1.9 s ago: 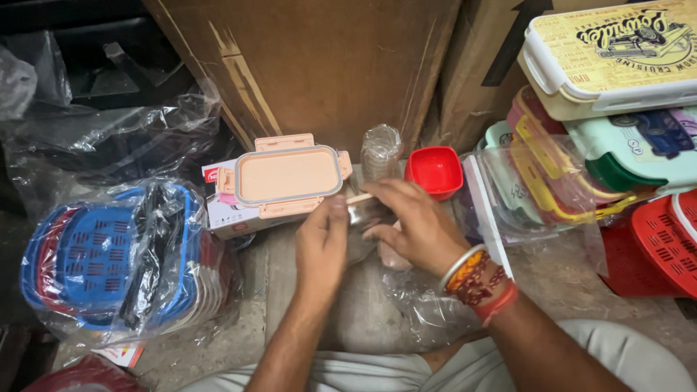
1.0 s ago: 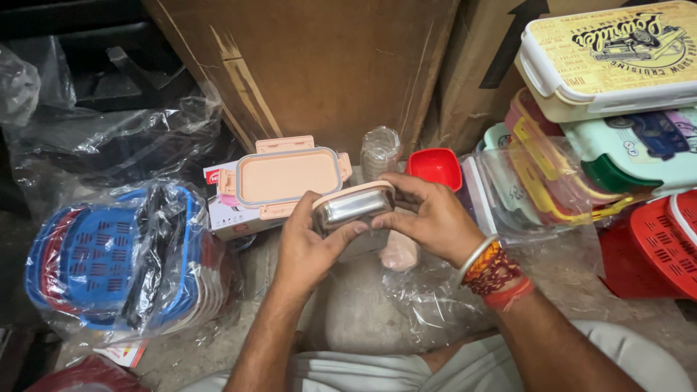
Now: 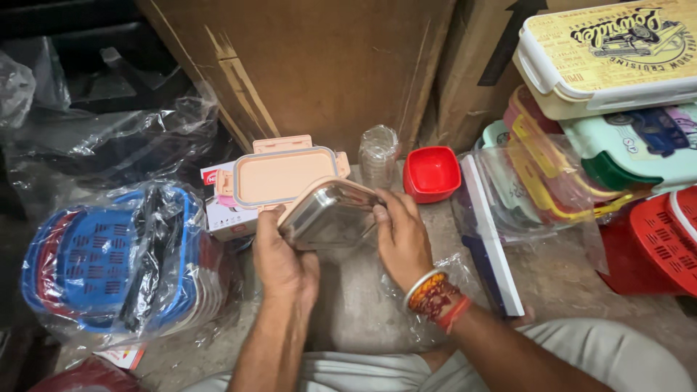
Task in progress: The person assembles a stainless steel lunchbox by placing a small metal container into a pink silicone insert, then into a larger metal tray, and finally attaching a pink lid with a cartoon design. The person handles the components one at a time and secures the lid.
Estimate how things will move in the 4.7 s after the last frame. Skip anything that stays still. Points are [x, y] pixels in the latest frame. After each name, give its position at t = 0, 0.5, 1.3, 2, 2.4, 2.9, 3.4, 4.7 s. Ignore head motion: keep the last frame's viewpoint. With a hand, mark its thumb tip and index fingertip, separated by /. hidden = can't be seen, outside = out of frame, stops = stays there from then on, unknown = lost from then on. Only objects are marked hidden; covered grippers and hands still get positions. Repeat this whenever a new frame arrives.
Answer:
stainless steel lunchbox tray: [332, 213] [327, 212] [343, 211] [349, 211] [345, 192] [339, 199] [333, 186] [357, 245]
left hand: [275, 205]/[283, 193] [261, 205]/[270, 191] [295, 194]/[313, 217] [296, 204]/[303, 204] [287, 206]/[295, 201] [294, 196]/[315, 171] [280, 201]/[292, 181] [331, 214]/[353, 230]
right hand: [377, 206]/[375, 184] [366, 216]/[376, 184] [366, 225]/[353, 195] [364, 213]/[388, 171] [379, 195]/[378, 172] [348, 225]/[360, 184] [373, 225]/[360, 215] [392, 203]/[390, 186]

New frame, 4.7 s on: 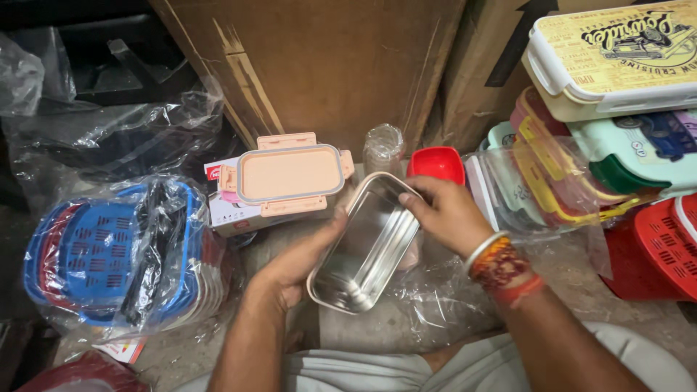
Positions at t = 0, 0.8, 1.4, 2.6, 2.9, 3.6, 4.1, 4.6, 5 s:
stainless steel lunchbox tray: [365, 242] [343, 246] [344, 249] [350, 265] stops
pink cartoon lunchbox lid: [290, 174] [290, 174] [290, 174] [366, 187] [367, 189] [398, 185] [371, 178] [359, 193] [342, 205]
left hand: [339, 210]/[360, 226] [315, 247]/[301, 237] [318, 239]/[301, 240] [266, 185]/[311, 169] [278, 188]/[319, 172] [340, 210]/[358, 196] [288, 189]/[309, 176] [275, 186]/[294, 176] [267, 182]/[291, 180]
right hand: [400, 201]/[398, 184] [385, 246]/[386, 225] [380, 250]/[382, 231] [407, 186]/[396, 179] [409, 184]/[427, 152] [340, 218]/[351, 179] [369, 224]/[374, 206] [349, 246]/[357, 228] [353, 278]/[346, 242]

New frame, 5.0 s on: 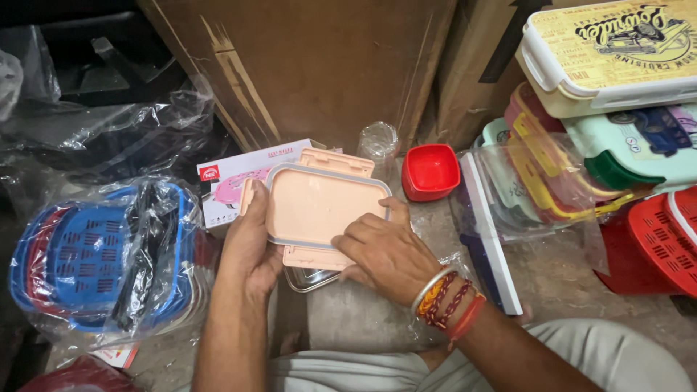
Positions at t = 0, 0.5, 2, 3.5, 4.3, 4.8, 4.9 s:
pink cartoon lunchbox lid: [327, 209] [340, 173] [324, 177] [363, 200] [390, 223] [379, 216] [384, 210]
left hand: [255, 184]/[281, 182] [332, 211]/[329, 179] [282, 192]/[296, 179] [273, 191]/[327, 173] [314, 201]/[350, 192] [302, 201]/[339, 189] [305, 194]/[341, 184]
right hand: [345, 280]/[337, 244] [346, 246]/[348, 214] [328, 263]/[325, 239] [420, 161]/[429, 143] [352, 206]/[390, 144] [363, 197]/[403, 142] [325, 240]/[349, 170]

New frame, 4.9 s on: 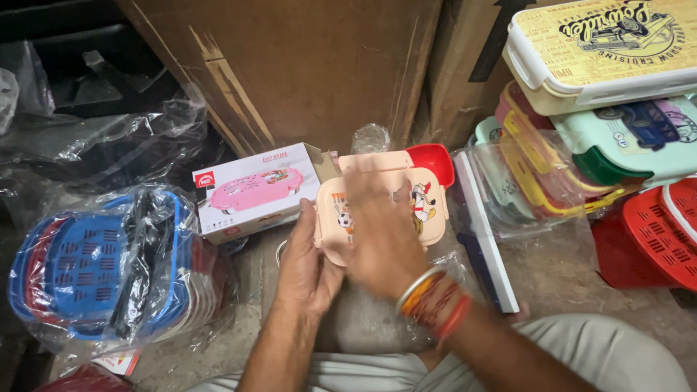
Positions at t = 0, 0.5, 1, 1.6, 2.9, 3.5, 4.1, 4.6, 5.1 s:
stainless steel lunchbox tray: [282, 253] [282, 253] [282, 253] [282, 253] [282, 253] [282, 253] [282, 253] [282, 253] [342, 243]
pink cartoon lunchbox lid: [381, 210] [323, 189] [267, 187] [285, 181] stops
small wrapped steel container with pink lid: [396, 248] [396, 248] [396, 248] [387, 235] [358, 241] [360, 247] [348, 244] [344, 244] [344, 250]
left hand: [302, 196]/[338, 186] [229, 191]/[273, 166] [189, 212]/[220, 181] [240, 206]/[224, 207] [366, 250]/[357, 234] [381, 244]/[371, 224] [355, 265]/[338, 222] [345, 270]/[327, 227] [334, 257]/[323, 233]
right hand: [322, 242]/[345, 171] [388, 181]/[395, 164] [396, 218]/[398, 205] [387, 259]/[399, 209] [376, 220]/[372, 222] [383, 212]/[372, 213] [358, 249]/[360, 238] [364, 259]/[352, 237] [368, 264]/[364, 245]

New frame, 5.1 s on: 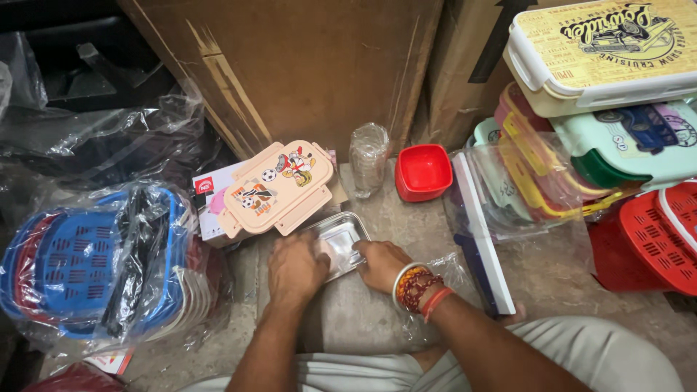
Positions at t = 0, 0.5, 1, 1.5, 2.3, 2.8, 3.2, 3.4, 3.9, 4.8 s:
stainless steel lunchbox tray: [332, 245] [327, 254] [341, 256] [347, 253] [347, 260] [330, 262] stops
pink cartoon lunchbox lid: [278, 186] [278, 186] [278, 186] [273, 184] [205, 140] [228, 149] [227, 151] [264, 163] [343, 233] [331, 263]
small wrapped steel container with pink lid: [330, 254] [318, 265] [318, 265] [318, 265] [318, 265] [318, 265] [318, 265] [318, 265] hidden hidden
empty clear plastic bag: [436, 285] [436, 285] [436, 285] [436, 285] [436, 285] [436, 285] [414, 294] [393, 246] [414, 242] [434, 238]
left hand: [326, 259]/[315, 235] [309, 254]/[271, 251] [324, 257]/[301, 258] [256, 212]/[266, 208] [181, 204]/[186, 159] [198, 205]/[202, 161] [200, 205]/[206, 165] [238, 208]/[240, 173] [274, 219]/[282, 214] [283, 251]/[286, 259]
right hand: [360, 265]/[356, 246] [381, 243]/[378, 227] [385, 240]/[388, 225] [385, 238]/[390, 226] [393, 240]/[388, 232] [375, 259]/[375, 245] [402, 265]/[403, 258] [389, 214]/[390, 208] [381, 205]/[368, 201] [360, 241]/[364, 226]

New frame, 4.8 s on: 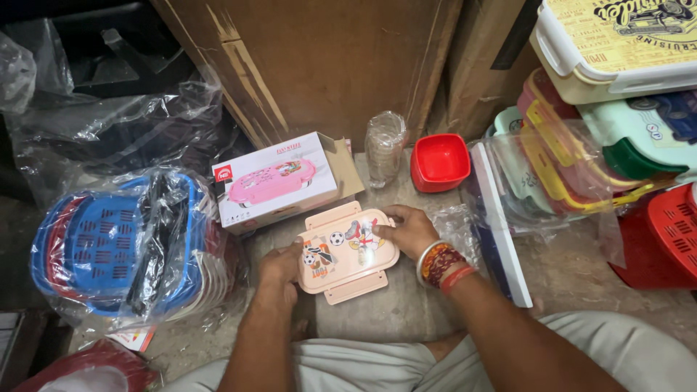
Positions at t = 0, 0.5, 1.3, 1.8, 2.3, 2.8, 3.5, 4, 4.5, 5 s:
stainless steel lunchbox tray: [346, 259] [344, 259] [363, 258] [295, 233] [275, 242] hidden hidden hidden hidden hidden
pink cartoon lunchbox lid: [346, 252] [343, 253] [366, 244] [350, 193] [333, 214] [339, 219] [349, 219] stops
left hand: [299, 239]/[302, 247] [303, 239]/[296, 249] [313, 216]/[313, 234] [255, 212]/[315, 170] [245, 203]/[306, 169] [261, 201]/[333, 180] [274, 200]/[345, 183] [276, 199]/[342, 179] [267, 201]/[337, 176] [273, 201]/[343, 182]
right hand: [377, 231]/[380, 216] [377, 235]/[391, 223] [396, 207]/[396, 207] [402, 177]/[385, 182] [361, 216]/[375, 179] [333, 266]/[355, 178] [343, 271]/[364, 172] [341, 270]/[363, 170] [343, 268]/[364, 165] [337, 270]/[362, 172]

